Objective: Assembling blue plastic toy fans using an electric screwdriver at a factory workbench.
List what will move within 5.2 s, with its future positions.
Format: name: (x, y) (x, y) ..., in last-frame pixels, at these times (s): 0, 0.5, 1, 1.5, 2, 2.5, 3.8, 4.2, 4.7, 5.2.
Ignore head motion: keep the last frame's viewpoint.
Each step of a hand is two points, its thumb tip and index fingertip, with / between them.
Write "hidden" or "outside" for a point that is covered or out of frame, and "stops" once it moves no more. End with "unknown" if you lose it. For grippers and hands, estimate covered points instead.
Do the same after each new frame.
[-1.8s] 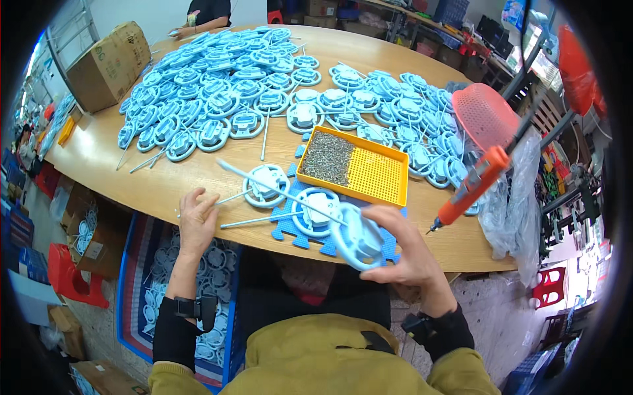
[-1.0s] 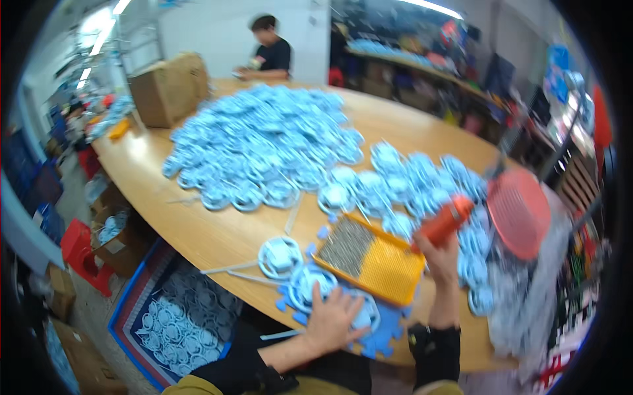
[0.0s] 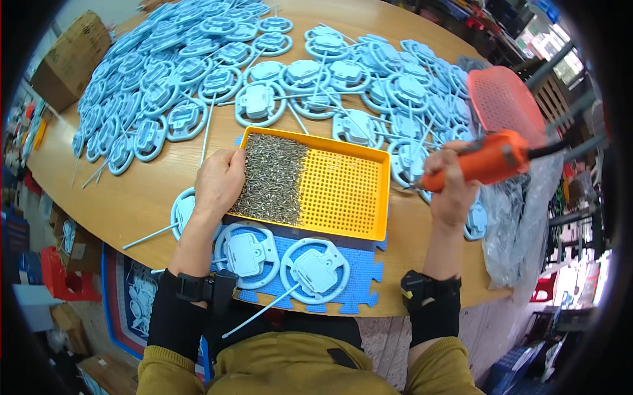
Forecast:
orange electric screwdriver: (477, 163) (448, 139) (495, 171) (455, 141) (431, 135) (479, 177) (428, 129) (417, 121) (433, 122) (449, 185)
blue toy wheel with rod: (315, 271) (315, 271) (315, 271) (315, 271) (318, 265) (321, 264) (338, 274) stops
blue toy wheel with rod: (247, 255) (247, 255) (247, 255) (247, 255) (247, 255) (247, 255) (247, 255) (268, 256) (270, 259) (275, 261)
left hand: (241, 149)/(240, 159) (239, 149)/(238, 159) (393, 153)/(387, 139) (328, 125)/(328, 104) (327, 296)/(302, 252) (328, 285)/(309, 247) (270, 285)/(240, 237) (271, 281)/(245, 246) (282, 283)/(256, 238) (321, 204)/(315, 202)
right hand: (448, 154)/(456, 148) (431, 148)/(418, 131) (479, 179)/(463, 153) (430, 143)/(422, 130) (411, 133)/(408, 130) (490, 176)/(451, 141) (404, 119)/(401, 114) (392, 113)/(393, 111) (414, 112)/(407, 109) (458, 191)/(417, 143)

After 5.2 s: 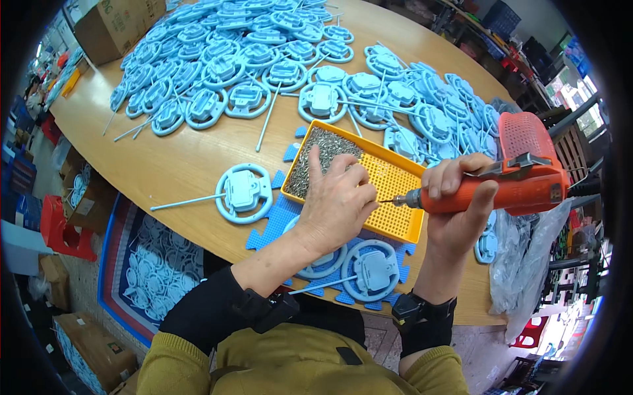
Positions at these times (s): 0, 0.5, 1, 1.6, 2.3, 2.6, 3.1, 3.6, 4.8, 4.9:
orange electric screwdriver: (494, 188) (512, 201) (499, 235) (435, 232) (421, 215) (416, 200) (461, 173) (463, 199) (415, 223) (414, 222)
blue toy wheel with rod: (244, 193) (244, 193) (244, 193) (244, 193) (244, 193) (244, 193) (243, 194) (311, 242) (317, 243) (317, 243)
left hand: (370, 203)/(366, 200) (374, 201)/(368, 197) (361, 239)/(358, 235) (327, 261)/(317, 221) (329, 262)/(316, 221) (319, 267)/(305, 227) (244, 212)/(232, 171) (322, 264)/(308, 223) (325, 264)/(313, 220) (324, 263)/(313, 220)
right hand: (497, 195)/(470, 162) (516, 202)/(489, 174) (489, 256)/(460, 206) (407, 265)/(382, 205) (352, 234)/(360, 209) (375, 231)/(365, 205) (452, 175)/(427, 156) (494, 217)/(436, 171) (399, 257)/(369, 199) (398, 254)/(368, 198)

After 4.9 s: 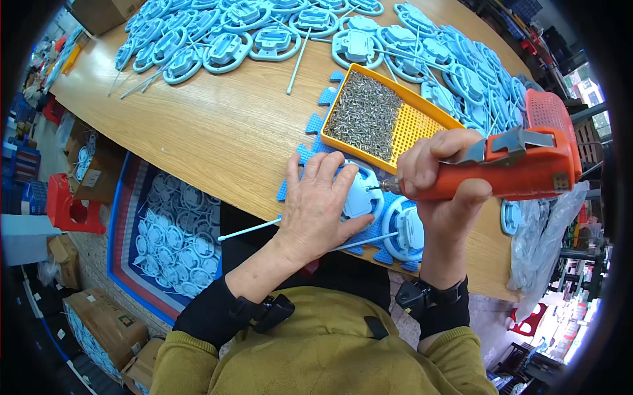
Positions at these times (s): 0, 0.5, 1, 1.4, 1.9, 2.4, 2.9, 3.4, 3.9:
orange electric screwdriver: (494, 166) (492, 166) (498, 154) (546, 150) (554, 155) (564, 150) (561, 146) (519, 120) (503, 104)
blue toy wheel with rod: hidden hidden hidden hidden hidden hidden (427, 41) (254, 164) (248, 167)
blue toy wheel with rod: hidden hidden hidden hidden hidden hidden (404, 24) (194, 109) (199, 117)
left hand: (364, 218)/(355, 168) (365, 215)/(358, 168) (347, 219)/(338, 173) (411, 265)/(418, 213) (236, 229)/(223, 185) (424, 69)/(419, 55) (417, 16)/(399, 13) (197, 182)/(192, 183) (227, 202)/(208, 165)
right hand: (486, 197)/(439, 139) (466, 202)/(430, 144) (491, 197)/(440, 143) (543, 151)/(517, 123) (551, 161)/(530, 133) (563, 153)/(540, 127) (559, 151)/(533, 121) (506, 113)/(488, 100) (489, 98)/(473, 93)

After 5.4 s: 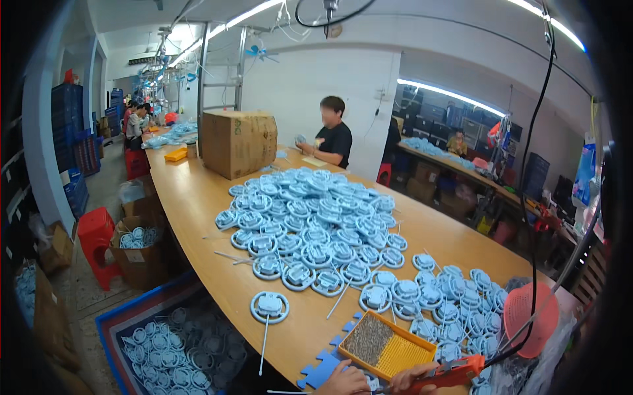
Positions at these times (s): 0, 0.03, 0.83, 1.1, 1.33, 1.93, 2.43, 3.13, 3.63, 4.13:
orange electric screwdriver: (447, 374) (444, 377) (431, 360) (427, 368) (421, 355) (437, 347) (461, 337) (462, 323) (462, 324) (466, 318)
blue toy wheel with rod: (269, 307) (269, 307) (269, 307) (269, 307) (269, 307) (269, 307) (288, 323) (361, 371) (359, 368) (366, 370)
left hand: (370, 394)/(374, 387) outside/(375, 388) (366, 392)/(365, 367) outside/(364, 373) outside/(365, 377) (280, 337)/(265, 304) (296, 344)/(298, 319) outside/(360, 368) (306, 315)/(304, 271) outside/(357, 367)
right hand: (431, 390)/(417, 370) (431, 391)/(417, 370) (417, 373)/(405, 359) (396, 377)/(398, 371) (405, 372)/(400, 360) (423, 354)/(420, 342) (443, 340)/(448, 327) (445, 323)/(451, 320) (449, 326)/(452, 321) (454, 317)/(453, 313)

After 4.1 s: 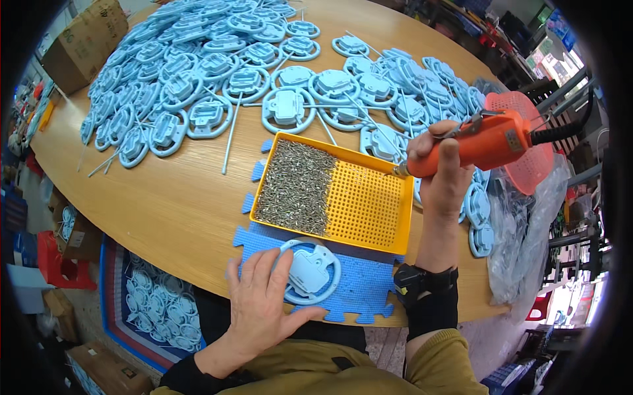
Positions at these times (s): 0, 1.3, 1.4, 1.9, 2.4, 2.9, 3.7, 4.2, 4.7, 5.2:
orange electric screwdriver: (470, 145) (497, 212) (454, 249) (406, 276) (484, 198) (462, 156) (514, 177) (480, 175) (494, 161) (460, 151)
blue toy wheel with rod: (308, 272) (317, 272) (313, 272) (314, 272) (211, 255) (203, 248) stops
blue toy wheel with rod: (288, 110) (288, 110) (288, 110) (288, 110) (288, 110) (287, 110) (276, 298) (312, 283) (310, 281) (313, 278)
left hand: (318, 310)/(295, 260) (325, 291)/(306, 252) (324, 289)/(305, 251) (328, 289)/(306, 252) (224, 270)/(199, 233) (283, 122)/(294, 95) (272, 321)/(280, 281) (314, 301)/(311, 261) (328, 283)/(318, 246) (327, 295)/(310, 259)
right hand: (447, 143)/(438, 130) (526, 231)/(466, 171) (493, 285)/(422, 216) (365, 318)/(353, 251) (478, 218)/(447, 175) (445, 162)/(430, 140) (522, 189)/(483, 142) (469, 176)/(448, 151) (491, 165)/(464, 136) (442, 146)/(430, 135)

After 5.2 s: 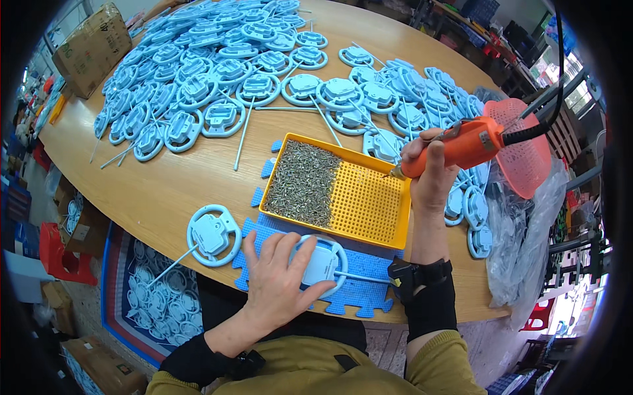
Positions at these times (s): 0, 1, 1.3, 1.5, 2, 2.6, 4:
orange electric screwdriver: (453, 147) (476, 216) (408, 239) (391, 245) (368, 247) (380, 255) (479, 212)
blue toy wheel with rod: (214, 235) (214, 235) (214, 235) (214, 235) (214, 235) (214, 235) (134, 289)
left hand: (330, 283)/(315, 247) (341, 243)/(336, 233) (327, 283)/(308, 240) (327, 285)/(305, 245) (328, 286)/(309, 248) (328, 282)/(310, 245) (155, 291)/(139, 255)
right hand: (436, 142)/(427, 135) (519, 240)/(449, 183) (397, 273)/(363, 217) (366, 278)/(344, 222) (314, 280)/(321, 235) (352, 297)/(340, 229) (471, 233)/(445, 191)

